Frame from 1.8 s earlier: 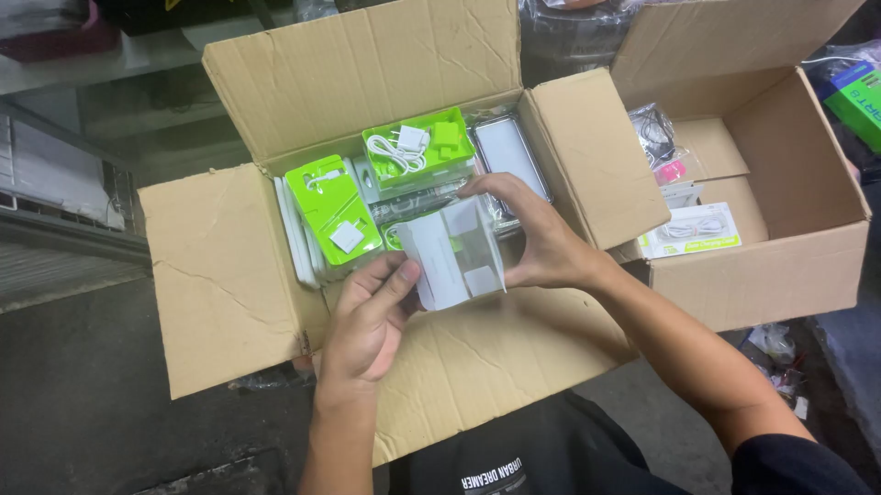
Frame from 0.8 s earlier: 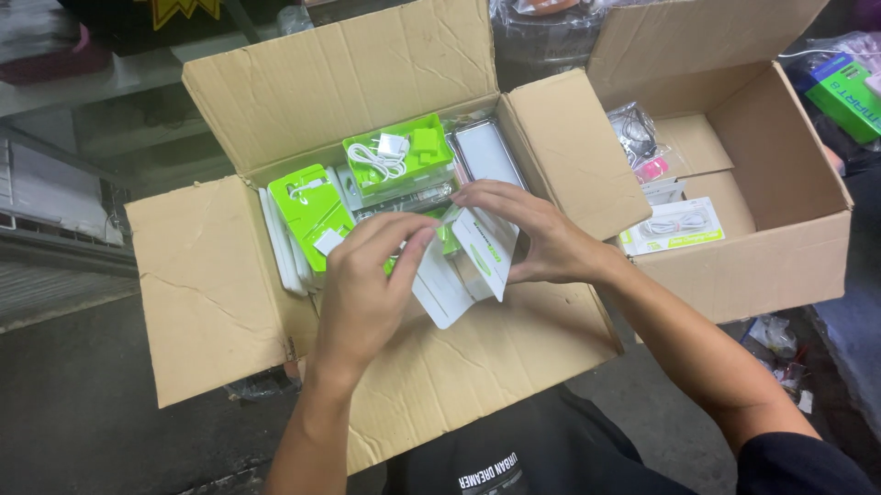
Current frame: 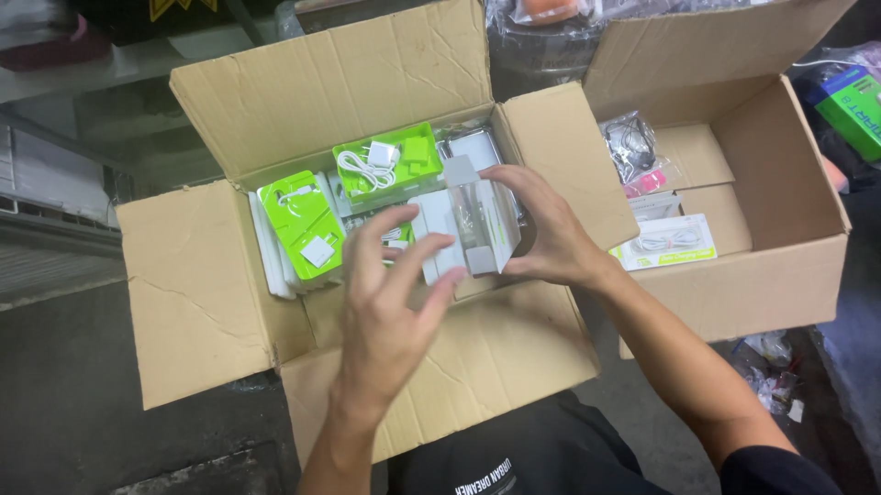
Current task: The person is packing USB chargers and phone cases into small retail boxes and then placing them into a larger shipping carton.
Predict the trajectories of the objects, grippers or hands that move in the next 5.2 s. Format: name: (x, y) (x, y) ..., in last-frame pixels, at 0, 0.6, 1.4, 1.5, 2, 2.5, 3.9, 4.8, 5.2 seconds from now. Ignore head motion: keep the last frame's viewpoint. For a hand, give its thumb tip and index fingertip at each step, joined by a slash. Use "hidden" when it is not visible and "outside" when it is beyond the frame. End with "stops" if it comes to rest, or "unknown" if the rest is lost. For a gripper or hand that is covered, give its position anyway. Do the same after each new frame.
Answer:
clear USB charger retail box: (471, 227) (495, 191) (491, 190) (487, 195) (460, 216) (453, 222) (463, 283) (488, 315) (495, 312)
green insert tray with fitted charger: (301, 226) (301, 226) (301, 226) (301, 226) (305, 232) (306, 223) (368, 213) (399, 259) (409, 255)
left hand: (459, 274)/(444, 240) (488, 250)/(489, 235) (445, 254)/(444, 242) (380, 242)/(365, 220) (314, 254)/(276, 252) (316, 248)/(273, 235) (382, 259)/(364, 231) (381, 275)/(364, 229) (391, 279)/(374, 239)
right hand: (492, 267)/(490, 174) (510, 242)/(524, 148) (505, 232)/(521, 149) (504, 236)/(517, 151) (484, 253)/(479, 174) (477, 261)/(473, 185) (502, 338)/(432, 251) (539, 367)/(454, 294) (545, 367)/(462, 287)

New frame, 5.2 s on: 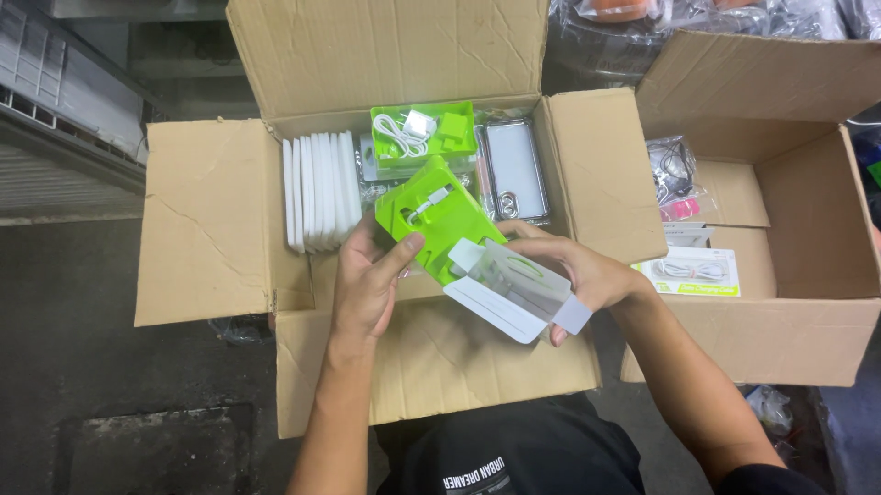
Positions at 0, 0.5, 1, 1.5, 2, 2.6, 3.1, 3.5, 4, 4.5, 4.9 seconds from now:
clear USB charger retail box: (515, 289) (539, 284) (532, 287) (501, 301) (517, 239) (513, 243) (544, 283) (549, 283) (532, 278) (517, 275) (517, 272)
green insert tray with fitted charger: (438, 220) (452, 225) (447, 228) (434, 235) (378, 212) (362, 222) (374, 219) (419, 233) (438, 240) (446, 244) (451, 245)
left hand: (417, 238)/(406, 197) (415, 245)/(424, 200) (432, 256)/(437, 226) (420, 250)/(421, 218) (342, 233)/(336, 205) (319, 247)/(309, 210) (330, 248)/(311, 199) (369, 254)/(354, 206) (396, 248)/(388, 204) (409, 251)/(399, 212) (412, 248)/(405, 214)
right hand: (556, 350)/(484, 260) (589, 325)/(497, 251) (580, 339)/(505, 271) (559, 336)/(492, 261) (541, 287)/(530, 183) (526, 283)/(501, 197) (547, 240)/(518, 254) (556, 224)/(511, 245) (528, 221)/(498, 249) (511, 218)/(487, 250) (510, 213)/(482, 244)

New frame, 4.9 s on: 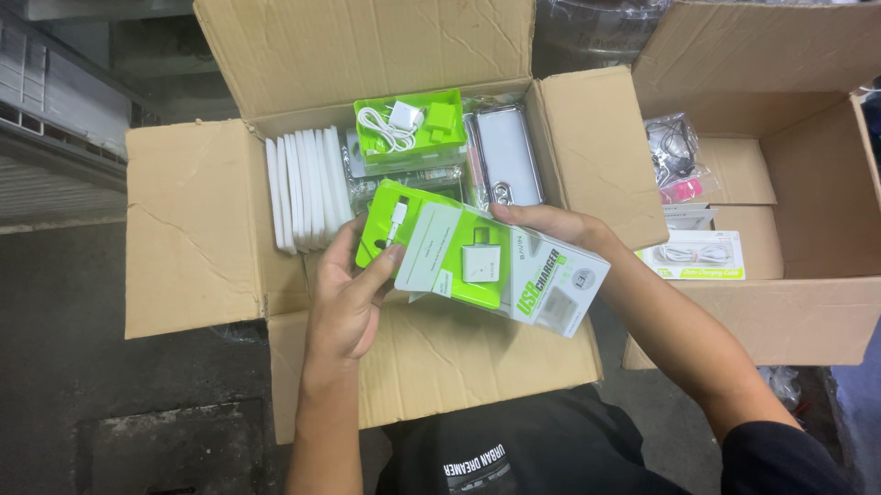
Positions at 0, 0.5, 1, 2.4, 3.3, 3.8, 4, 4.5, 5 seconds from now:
clear USB charger retail box: (509, 268) (496, 243) (495, 227) (522, 208) (495, 209) (496, 200) (496, 202) (504, 209) (493, 224)
green insert tray with fitted charger: (434, 247) (421, 237) (414, 231) (432, 309) (424, 282) (423, 267) (423, 271) (422, 280) (433, 266)
left hand: (396, 251)/(388, 215) (371, 245)/(366, 214) (373, 246)/(360, 218) (433, 284)/(434, 243) (406, 242)/(424, 229) (384, 260)/(402, 216) (389, 257)/(402, 224) (395, 268)/(407, 238) (405, 246)/(404, 209)
right hand: (499, 207)/(474, 240) (536, 144)/(484, 202) (548, 224)/(546, 160) (583, 150)/(556, 151) (538, 154)/(515, 158) (548, 153)/(525, 154) (546, 154)/(523, 154) (558, 152)/(535, 154) (547, 169)/(523, 167)

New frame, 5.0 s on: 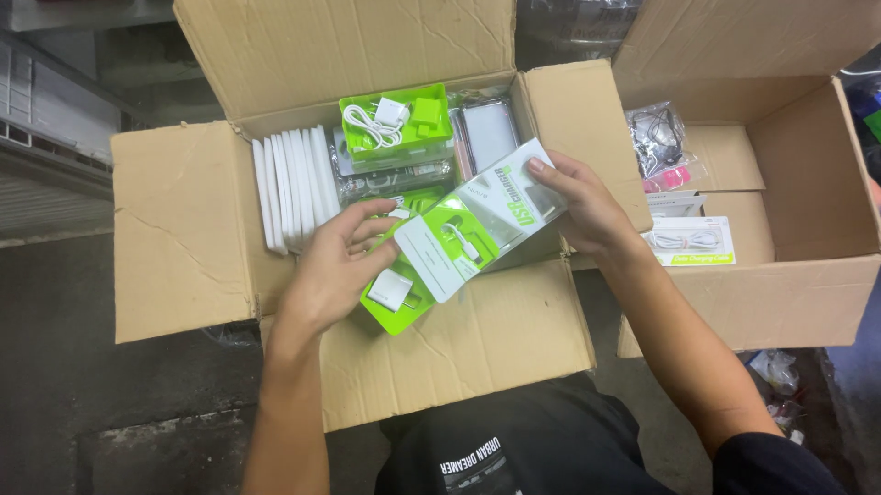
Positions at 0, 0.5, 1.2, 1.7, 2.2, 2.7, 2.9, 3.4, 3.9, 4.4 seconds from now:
clear USB charger retail box: (485, 220) (494, 216) (491, 208) (467, 224) (477, 207) (458, 218) (451, 220) (446, 216) (430, 222) (444, 247)
green insert tray with fitted charger: (427, 264) (423, 258) (419, 228) (444, 228) (470, 209) (458, 219) (451, 221) (446, 219) (434, 226) (450, 258)
left hand: (397, 245)/(395, 208) (380, 242)/(379, 193) (368, 232)/(348, 185) (362, 227)/(369, 181) (389, 252)/(383, 200) (408, 254)/(398, 239) (401, 256)/(388, 231) (386, 249)/(372, 220) (357, 239)/(350, 220) (377, 226)/(373, 208)
right hand: (535, 163)/(512, 162) (549, 166)/(524, 168) (554, 170)/(529, 167) (535, 190)/(511, 174) (550, 190)/(526, 173) (531, 206)/(513, 186) (523, 207)/(504, 185) (517, 214)/(496, 192) (493, 246)/(495, 207) (471, 240)/(459, 178)

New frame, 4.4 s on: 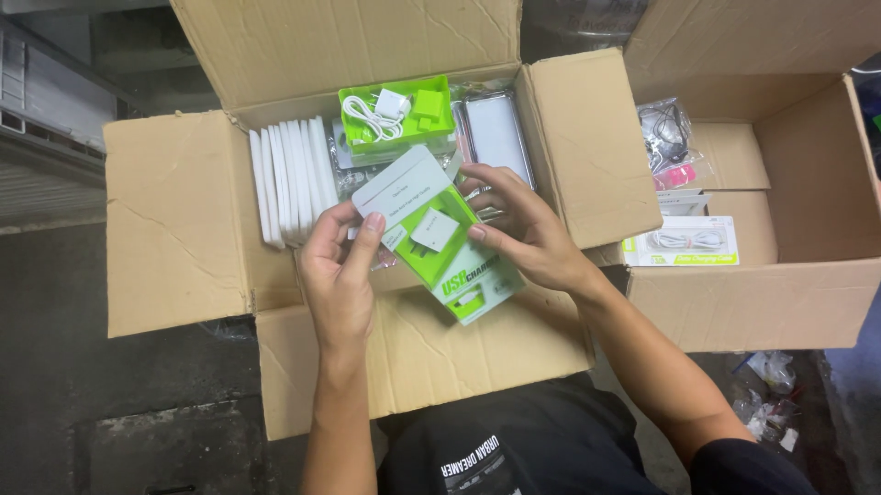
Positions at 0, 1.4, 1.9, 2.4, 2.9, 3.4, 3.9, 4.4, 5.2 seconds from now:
clear USB charger retail box: (443, 241) (449, 247) (443, 238) (457, 246) (454, 256) (456, 259) (453, 232) (449, 235) (461, 210)
left hand: (375, 217)/(372, 199) (394, 228)/(382, 195) (405, 238)/(401, 216) (433, 268)/(440, 266) (423, 271)/(411, 264) (425, 248)/(435, 237) (421, 218)/(430, 204) (427, 227)/(428, 213) (449, 235)/(425, 187)
right hand: (471, 234)/(461, 170) (480, 230)/(475, 175) (476, 237)/(475, 189) (508, 243)/(506, 233) (489, 258)/(510, 234) (492, 251)/(474, 239) (486, 217)/(469, 208) (463, 228)/(464, 213) (471, 229)/(470, 160)

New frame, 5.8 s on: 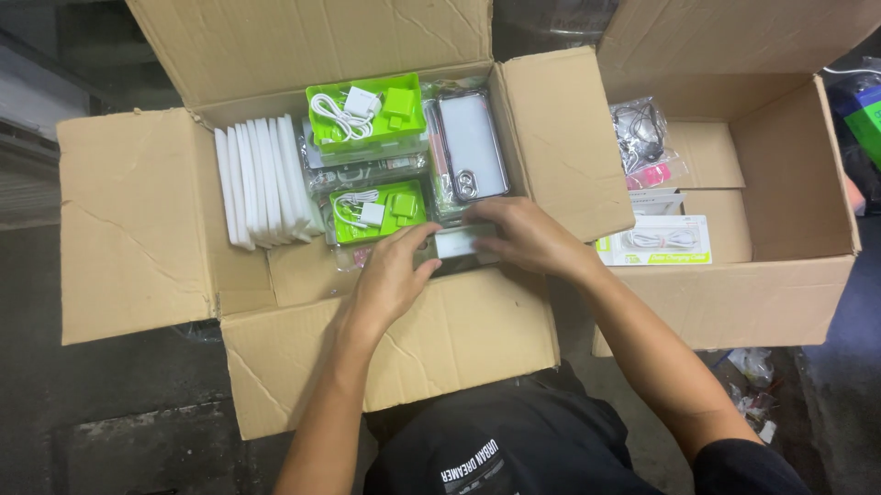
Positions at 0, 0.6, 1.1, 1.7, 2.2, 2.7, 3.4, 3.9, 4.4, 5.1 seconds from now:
clear USB charger retail box: (463, 246) (474, 234) (472, 238) (479, 239) (465, 249) (474, 241) stops
green insert tray with white cable: (380, 212) (380, 212) (385, 208) (399, 210) (392, 215) (400, 211) (442, 233) (472, 221) (499, 199) (554, 189)
white charger plug: (372, 214) (372, 214) (373, 209) (391, 213) (385, 217) (396, 213) (431, 233) (454, 228) (479, 171) (484, 160)
left hand: (438, 263)/(436, 225) (387, 240)/(386, 223) (341, 211)/(339, 209) (357, 222)/(358, 223) (336, 217)/(336, 217) (340, 226)/(340, 217) (411, 253)/(417, 205) (430, 239)/(457, 208) (479, 200)/(476, 144) (481, 173)/(491, 143)
right hand: (477, 246)/(468, 221) (493, 214)/(480, 209) (445, 243)/(440, 233) (454, 245)/(451, 231) (456, 240)/(449, 225) (444, 223)/(475, 151) (467, 227)/(467, 196) (490, 219)/(490, 189) (525, 196)/(522, 168) (580, 194)/(582, 168)

